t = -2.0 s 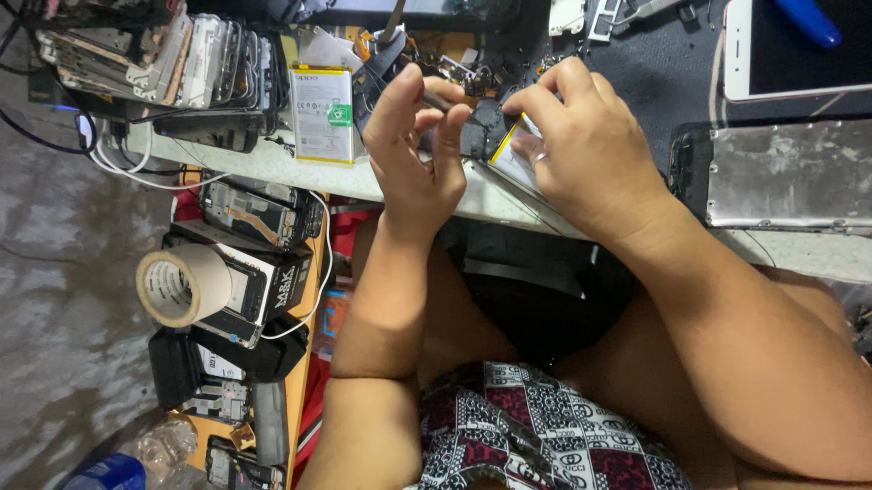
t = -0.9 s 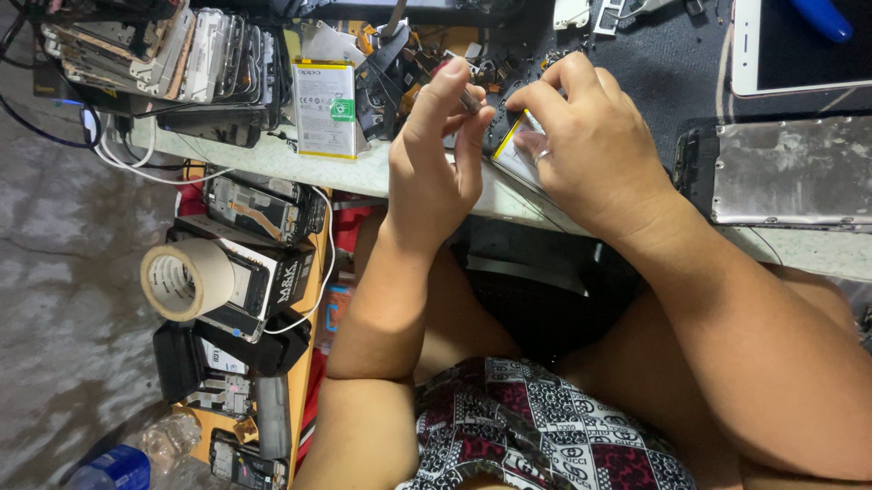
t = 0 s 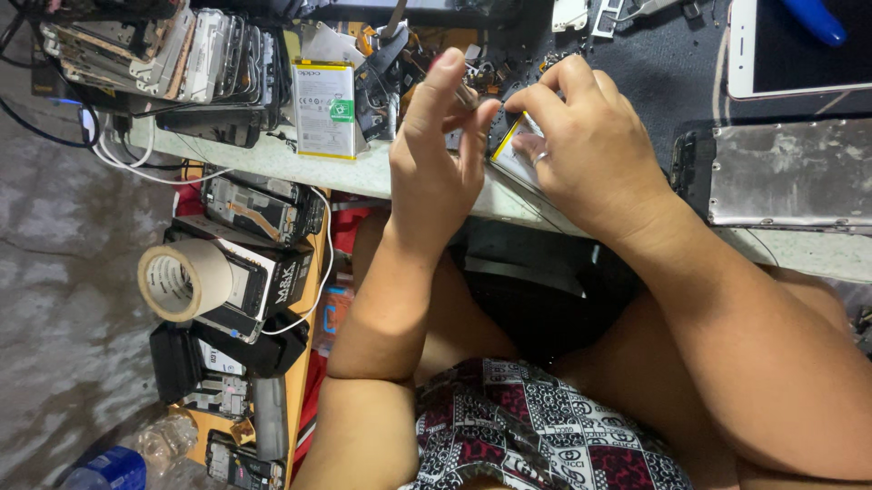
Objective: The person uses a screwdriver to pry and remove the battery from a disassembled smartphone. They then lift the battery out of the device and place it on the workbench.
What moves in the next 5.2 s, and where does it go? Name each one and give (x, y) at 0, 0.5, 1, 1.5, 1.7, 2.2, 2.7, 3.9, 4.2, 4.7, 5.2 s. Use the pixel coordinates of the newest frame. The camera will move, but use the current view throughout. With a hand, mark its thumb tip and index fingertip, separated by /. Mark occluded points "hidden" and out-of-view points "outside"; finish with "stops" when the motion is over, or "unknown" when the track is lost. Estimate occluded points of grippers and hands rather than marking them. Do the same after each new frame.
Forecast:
left hand: (490, 106)/(444, 63) (485, 106)/(462, 65) (494, 99)/(463, 61) (481, 103)/(451, 61) (494, 96)/(446, 53) (485, 99)/(467, 44) (489, 101)/(453, 46) (488, 106)/(451, 67) (485, 106)/(427, 71) (476, 107)/(420, 73) (477, 110)/(419, 74)

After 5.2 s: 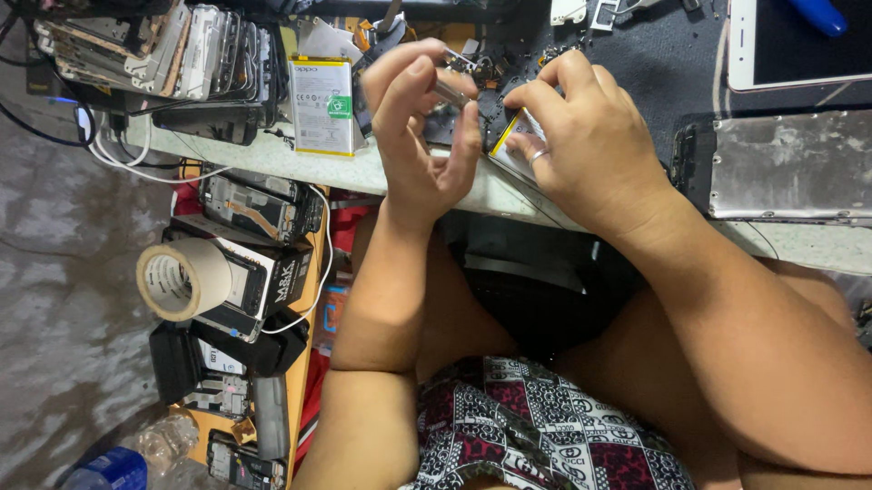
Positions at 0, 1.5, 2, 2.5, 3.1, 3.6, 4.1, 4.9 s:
silver screwdriver with red cap: (448, 91) (403, 97) (410, 100) (427, 93) (446, 79) (458, 80) (477, 81) (480, 65)
opened smartphone with exposed battery: (542, 162) (574, 141) (552, 159) (549, 159) (552, 150) stops
left hand: (476, 103)/(417, 66) (442, 102)/(353, 74) (444, 104)/(356, 78) (459, 102)/(391, 61) (465, 90)/(414, 50) (479, 88)/(448, 47) (480, 91)/(473, 49) (488, 77)/(471, 32)
right hand: (511, 144)/(514, 103) (502, 110)/(502, 107) (521, 185)/(531, 109) (510, 171)/(541, 90) (508, 167)/(512, 84) stops

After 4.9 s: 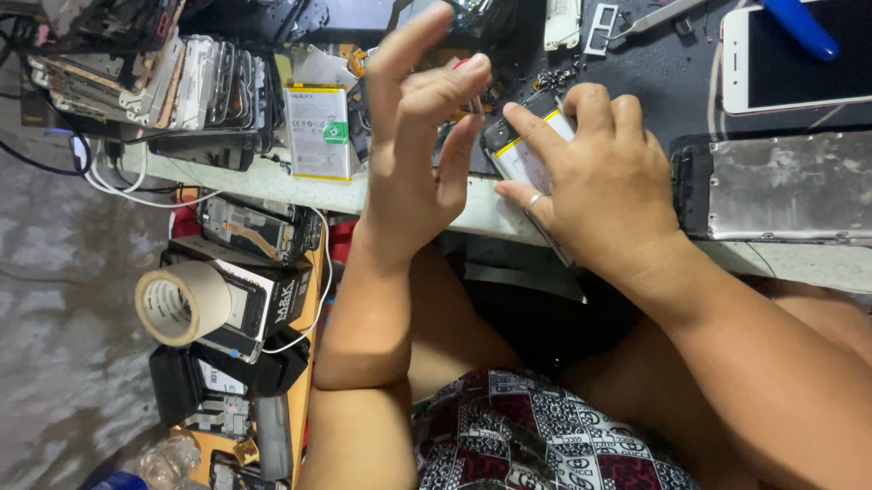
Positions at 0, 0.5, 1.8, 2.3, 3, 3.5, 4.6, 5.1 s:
silver screwdriver with red cap: (474, 99) (473, 101) (464, 105) (456, 104) (459, 109) (428, 105) (454, 114) (503, 105)
left hand: (483, 109)/(464, 71) (478, 106)/(464, 69) (481, 112)/(449, 65) (478, 122)/(441, 63) (476, 122)/(430, 72) (466, 118)/(381, 78) (485, 122)/(424, 86) (504, 122)/(505, 87)

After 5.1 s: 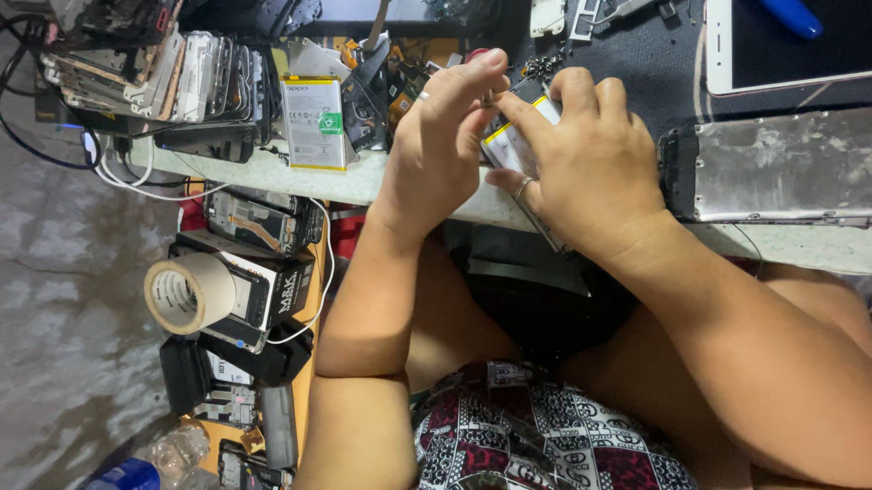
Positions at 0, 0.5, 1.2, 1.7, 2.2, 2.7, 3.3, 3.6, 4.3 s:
silver screwdriver with red cap: (485, 90) (490, 90) (482, 75) (469, 77) (472, 77) (468, 69) (467, 79) (470, 84) (467, 88)
left hand: (488, 107)/(483, 70) (490, 107)/(484, 58) (507, 92)/(472, 36) (493, 86)/(458, 31) (490, 87)/(461, 32) (496, 82)/(457, 23) (489, 88)/(458, 37) (484, 92)/(462, 40) (485, 95)/(450, 46)

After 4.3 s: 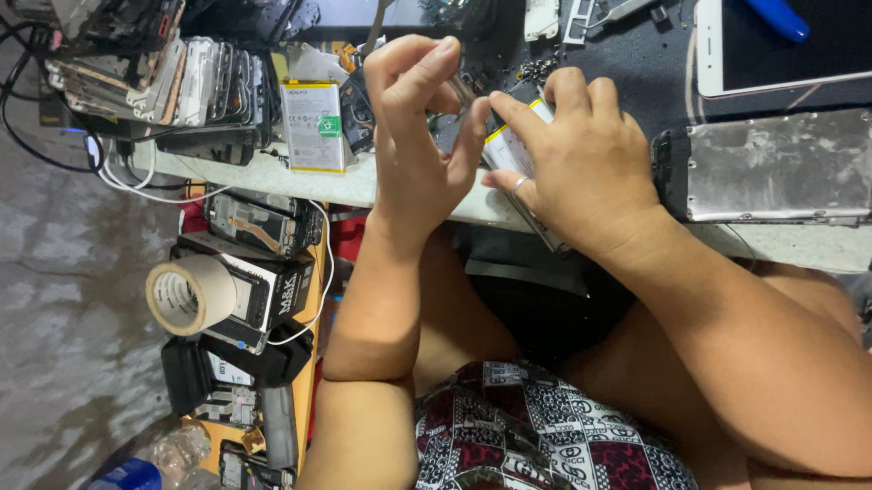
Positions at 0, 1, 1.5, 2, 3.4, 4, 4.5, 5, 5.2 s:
silver screwdriver with red cap: (461, 90) (452, 89) (427, 87) (421, 101) (493, 96) (465, 98) (462, 92) (457, 97) (474, 101)
left hand: (479, 96)/(443, 49) (474, 100)/(429, 53) (463, 102)/(382, 51) (457, 112)/(375, 80) (494, 110)/(471, 74) (490, 99)/(453, 55) (477, 103)/(443, 59) (491, 104)/(438, 51) (487, 107)/(460, 65)

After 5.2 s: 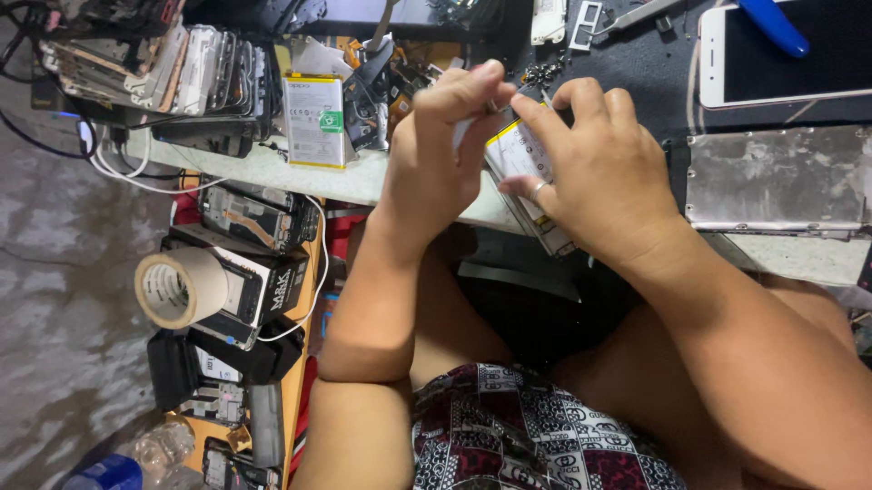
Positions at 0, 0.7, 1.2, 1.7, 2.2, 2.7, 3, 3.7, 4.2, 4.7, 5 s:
silver screwdriver with red cap: (492, 99) (476, 96) (480, 104) (468, 85) (468, 94) (470, 98) (466, 99) (467, 84) (405, 100) (427, 120) (428, 119)
left hand: (502, 107)/(481, 63) (511, 116)/(459, 47) (507, 112)/(470, 66) (498, 99)/(453, 47) (490, 103)/(444, 60) (490, 105)/(449, 68) (489, 111)/(443, 69) (484, 97)/(461, 59) (428, 107)/(347, 88) (445, 123)/(400, 90) (447, 123)/(402, 90)
right hand: (511, 188)/(519, 102) (506, 190)/(517, 99) (506, 191)/(516, 103) (510, 190)/(518, 98) (508, 179)/(521, 96) (566, 107)/(558, 59) (530, 135)/(532, 77) (522, 162)/(524, 100) (522, 157)/(500, 126) (523, 152)/(515, 140) (521, 152)/(513, 133)

